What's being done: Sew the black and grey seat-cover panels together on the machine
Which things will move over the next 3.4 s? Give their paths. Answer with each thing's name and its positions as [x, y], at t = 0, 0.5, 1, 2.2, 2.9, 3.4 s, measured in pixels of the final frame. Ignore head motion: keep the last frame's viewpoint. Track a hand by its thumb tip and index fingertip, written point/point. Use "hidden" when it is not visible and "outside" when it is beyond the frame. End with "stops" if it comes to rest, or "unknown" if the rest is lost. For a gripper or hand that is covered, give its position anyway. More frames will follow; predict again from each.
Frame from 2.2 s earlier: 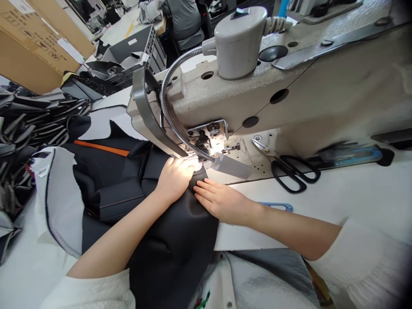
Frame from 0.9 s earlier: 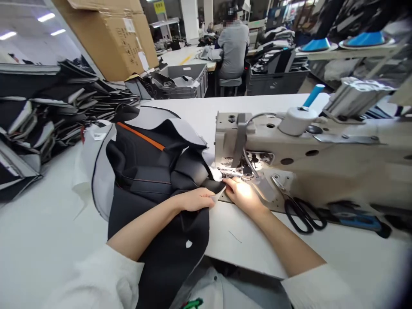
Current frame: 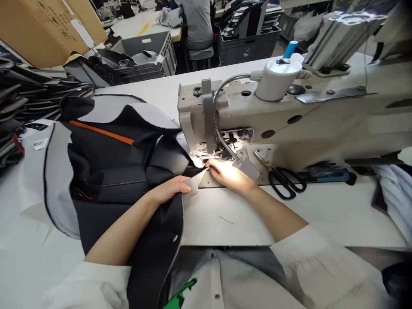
black and grey seat cover: [122, 176] [126, 177] [126, 176] [139, 181] [138, 181] [133, 184]
left hand: [191, 190]/[195, 191] [189, 187]/[194, 188] [193, 190]/[196, 192] [199, 165]/[203, 165] [203, 169]/[203, 169] [204, 168]/[203, 170]
right hand: [213, 168]/[207, 166] [214, 166]/[207, 166] [207, 168]/[206, 169] [213, 193]/[207, 182] [212, 184]/[203, 177] [212, 185]/[203, 177]

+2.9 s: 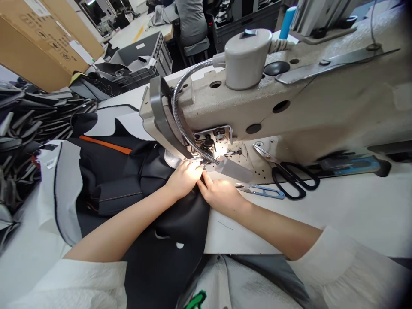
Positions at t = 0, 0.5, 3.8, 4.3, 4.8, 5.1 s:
black and grey seat cover: [129, 191] [125, 194] [96, 231] [118, 240] [118, 239] [121, 237]
left hand: [197, 171]/[199, 171] [198, 170]/[199, 171] [189, 178]/[181, 182] [186, 190]/[186, 176] [182, 187]/[198, 168] [188, 184]/[202, 170]
right hand: [207, 187]/[199, 180] [207, 188]/[199, 179] [135, 220]/[134, 219] unknown

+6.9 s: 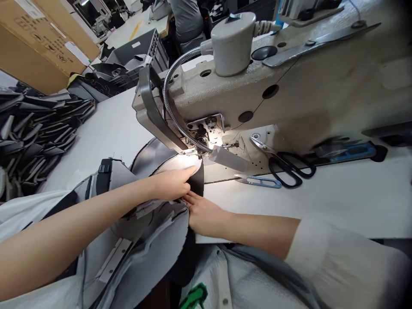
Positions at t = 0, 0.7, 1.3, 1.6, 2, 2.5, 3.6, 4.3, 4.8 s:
black and grey seat cover: [122, 227] [122, 233] [123, 224] [116, 221] [91, 241] [93, 240] [112, 222] [118, 209] [124, 197]
right hand: [186, 217]/[182, 213] [189, 229]/[189, 230] [200, 206]/[197, 207] [193, 249]/[181, 237] [185, 245]/[179, 234] [193, 247]/[180, 235] [187, 248]/[183, 235] [201, 220]/[192, 211] [205, 199]/[196, 196]

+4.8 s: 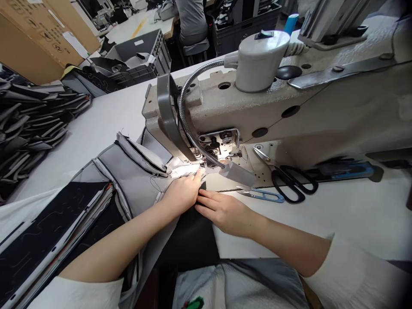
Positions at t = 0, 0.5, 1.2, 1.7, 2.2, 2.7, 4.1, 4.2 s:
left hand: [192, 186]/[199, 172] [192, 187]/[200, 170] [193, 185]/[200, 169] [192, 186]/[200, 170] [193, 186]/[201, 168] [192, 186]/[196, 165] [194, 191]/[200, 177] [184, 203]/[195, 186]
right hand: [206, 210]/[196, 206] [208, 211]/[195, 207] [207, 210]/[194, 206] [211, 176]/[204, 169] [210, 175]/[205, 169] [208, 177]/[202, 170] [208, 212]/[198, 204] [202, 217]/[194, 209]

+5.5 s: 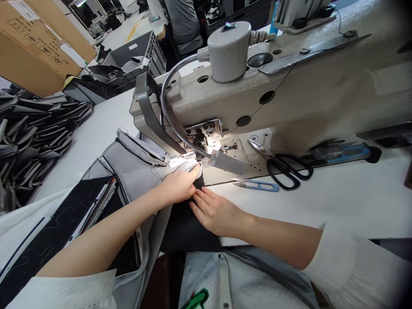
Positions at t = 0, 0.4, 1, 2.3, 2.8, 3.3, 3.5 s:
black and grey seat cover: [119, 206] [118, 203] [118, 205] [118, 208] [112, 214] [118, 206] [120, 205]
right hand: [198, 213]/[191, 202] [205, 211]/[193, 198] [201, 218]/[186, 203] [190, 245]/[187, 228] [200, 241]/[185, 229] [190, 232]/[182, 222] [188, 232]/[182, 223]

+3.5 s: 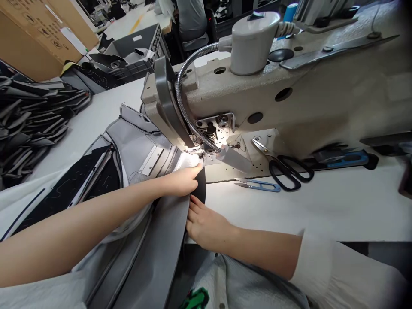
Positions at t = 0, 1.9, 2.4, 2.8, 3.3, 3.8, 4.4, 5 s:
black and grey seat cover: [119, 197] [119, 204] [119, 201] [123, 197] [118, 204] [117, 197] [114, 211] [113, 208]
left hand: [192, 182]/[201, 164] [189, 202]/[195, 177] [192, 193]/[200, 171] [205, 194]/[201, 167] [193, 201]/[197, 176] [196, 181]/[201, 163] [186, 286]/[179, 250] [176, 267]/[193, 238]
right hand: [187, 228]/[181, 218] [131, 282]/[123, 295] unknown

